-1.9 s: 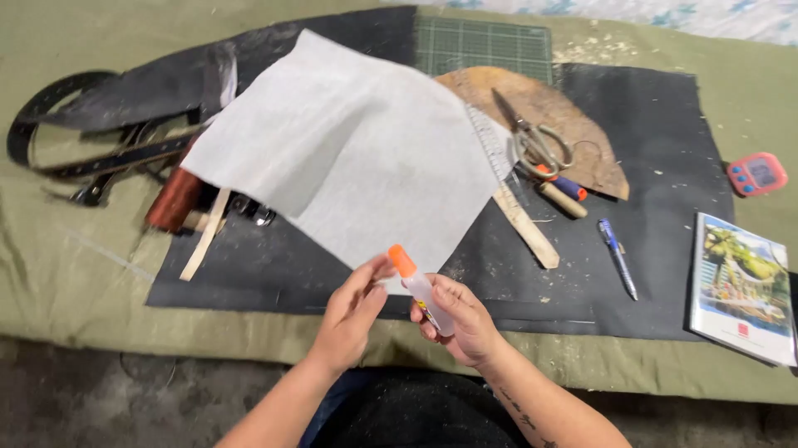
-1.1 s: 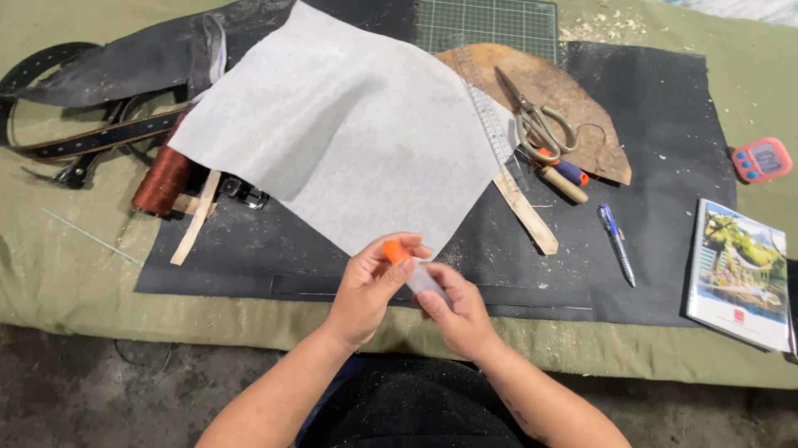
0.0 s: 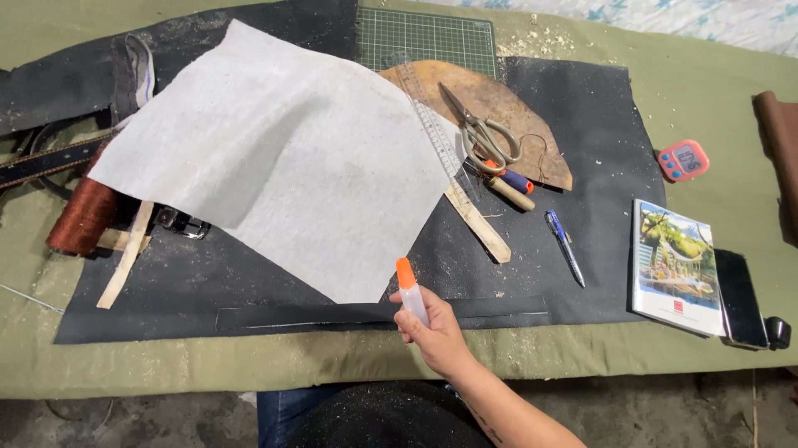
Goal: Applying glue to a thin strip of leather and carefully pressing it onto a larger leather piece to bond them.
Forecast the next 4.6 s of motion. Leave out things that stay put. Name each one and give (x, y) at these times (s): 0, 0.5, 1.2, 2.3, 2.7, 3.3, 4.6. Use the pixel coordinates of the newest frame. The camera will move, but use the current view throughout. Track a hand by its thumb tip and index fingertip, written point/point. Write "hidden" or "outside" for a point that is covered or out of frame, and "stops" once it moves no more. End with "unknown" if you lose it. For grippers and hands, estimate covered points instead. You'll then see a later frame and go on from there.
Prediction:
small translucent glue bottle: (413, 302) (406, 351) (416, 313) (545, 283) (547, 287) (599, 300) (587, 312)
orange glue cap: (405, 273) (386, 317) (333, 279) (422, 177) (442, 134) (453, 133) (453, 133)
thin black leather strip with white backing: (374, 314) (374, 314) (374, 314) (374, 314) (374, 314) (374, 314) (400, 313)
left hand: outside/(738, 310) (397, 320)/(415, 284) (355, 286)/(357, 282) (436, 180)/(428, 166) (451, 134)/(442, 117) (508, 327)/(507, 292) (504, 330)/(515, 327)
right hand: (398, 313)/(392, 302) (410, 349)/(386, 357) (405, 327)/(400, 306) (534, 291)/(545, 275) (549, 295)/(552, 277) (605, 320)/(616, 312) (574, 294)/(582, 306)

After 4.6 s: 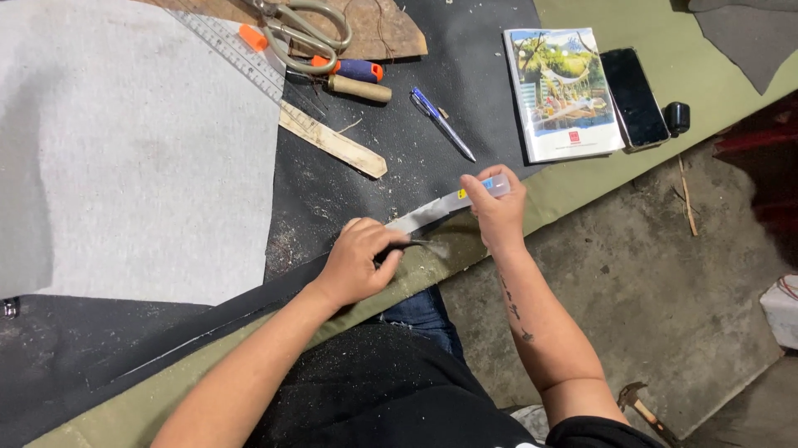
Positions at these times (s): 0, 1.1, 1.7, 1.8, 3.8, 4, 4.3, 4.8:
small translucent glue bottle: (480, 190) (460, 194) (468, 150) (476, 149) (459, 123) (446, 108) (443, 106) (433, 116)
thin black leather strip with white backing: (268, 311) (268, 311) (268, 311) (243, 302) hidden hidden hidden outside
thin black leather strip with white backing: (268, 296) (267, 294) (255, 289) (241, 291) hidden hidden hidden outside
left hand: (398, 252)/(408, 243) (403, 271)/(398, 265) (366, 254)/(373, 248) (332, 231)/(340, 226) unknown
right hand: (461, 178)/(474, 186) (442, 186)/(457, 186) (483, 156)/(479, 158) (487, 154)/(481, 158) (437, 123)/(456, 111) (424, 120)/(443, 103) (415, 123)/(438, 104) (421, 128)/(471, 90)

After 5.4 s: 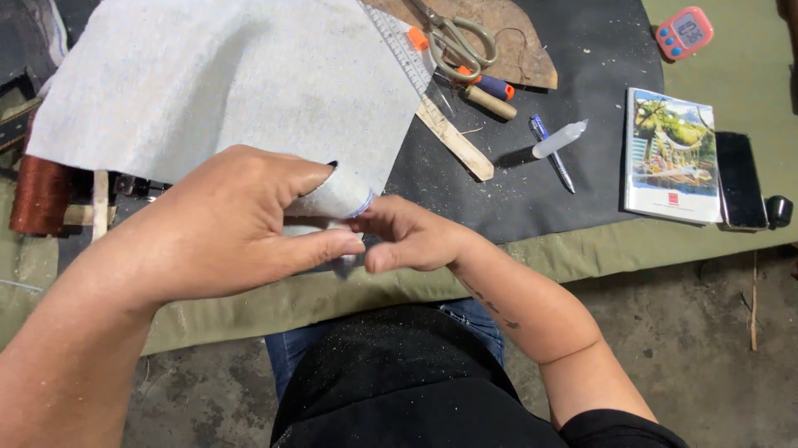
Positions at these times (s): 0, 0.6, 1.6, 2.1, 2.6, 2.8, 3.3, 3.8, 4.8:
small translucent glue bottle: (559, 139) (559, 139) (559, 139) (559, 139) (565, 131) (537, 173) (524, 215) (512, 200) (494, 199)
thin black leather strip with white backing: (312, 224) (352, 209) (328, 210) (332, 230) stops
thin black leather strip with white backing: (334, 193) (332, 172) (291, 188) (296, 186) (293, 192) stops
left hand: (355, 240)/(295, 235) (338, 224)/(327, 197) (287, 236)/(272, 204) (302, 227)/(283, 200) (329, 250)/(316, 224) (350, 260)/(342, 236) (446, 282)/(439, 236) stops
right hand: (374, 261)/(327, 231) (478, 225)/(463, 218) (458, 215)/(463, 216) (538, 170)/(552, 176) (543, 144)/(554, 138) (535, 191)/(536, 177) (515, 221)/(532, 208) (498, 208)/(519, 186) (479, 205)/(491, 193)

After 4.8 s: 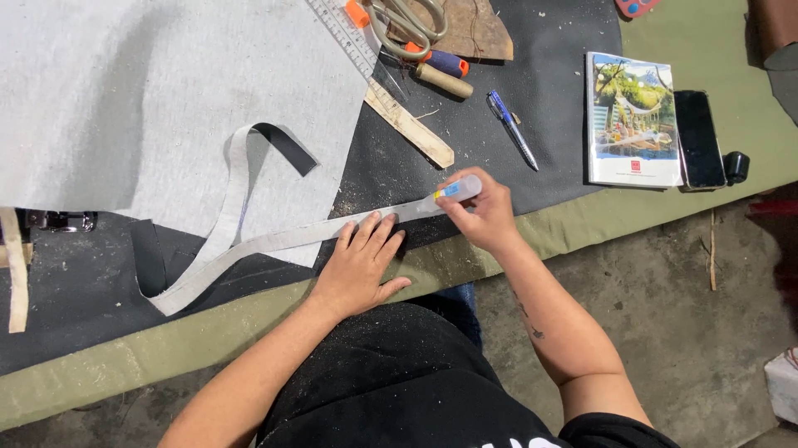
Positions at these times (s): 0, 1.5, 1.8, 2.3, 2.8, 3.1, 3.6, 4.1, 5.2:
small translucent glue bottle: (454, 192) (461, 191) (463, 190) (471, 192) (453, 192) (437, 201) (466, 201) (484, 196) (455, 203)
left hand: (412, 283)/(403, 232) (412, 282)/(402, 233) (412, 283)/(402, 234) (411, 283)/(402, 233) (399, 281)/(390, 240) (392, 282)/(380, 240) stops
right hand: (439, 199)/(451, 184) (444, 195)/(456, 184) (447, 195)/(457, 183) (460, 196)/(469, 180) (448, 193)/(462, 179) (433, 210)/(447, 190) (459, 209)/(473, 193) (480, 205)/(493, 189) (447, 211)/(454, 198)

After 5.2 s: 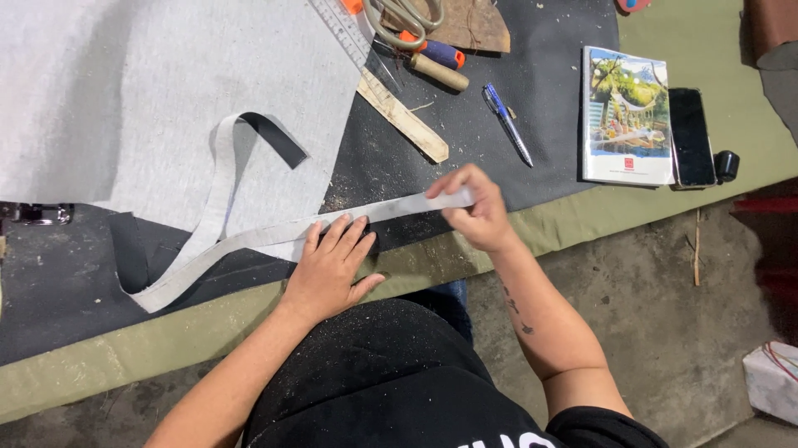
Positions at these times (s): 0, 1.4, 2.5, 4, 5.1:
small translucent glue bottle: (449, 199) (403, 207) (400, 194) (409, 195) (383, 195)
left hand: (384, 277)/(373, 235) (379, 269)/(362, 234) (350, 271)/(333, 235) stops
right hand: (440, 207)/(448, 194) (408, 214)/(397, 209) (395, 198)/(402, 180) (388, 192)/(393, 188) (366, 188)/(375, 186)

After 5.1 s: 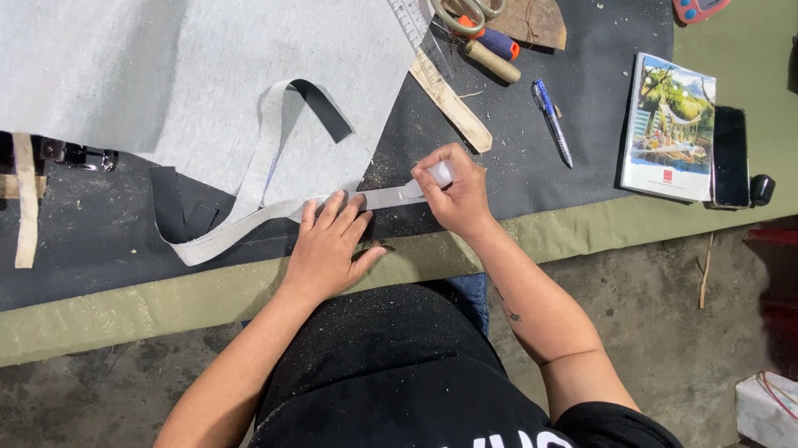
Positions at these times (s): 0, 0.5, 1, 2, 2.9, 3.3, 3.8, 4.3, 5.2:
small translucent glue bottle: (434, 177) (447, 175) (393, 184) (378, 186) (395, 184) (395, 184) (391, 180) (422, 176) (438, 174)
left hand: (385, 250)/(370, 213) (386, 250)/(371, 213) (339, 251)/(320, 217) (345, 255)/(320, 213) stops
right hand: (418, 168)/(426, 167) (427, 173)/(433, 170) (386, 173)/(401, 168) (360, 182)/(366, 179) (374, 182)/(379, 178) (375, 182)/(381, 178) (371, 178)/(377, 175) (403, 173)/(410, 168) (418, 175)/(428, 166)

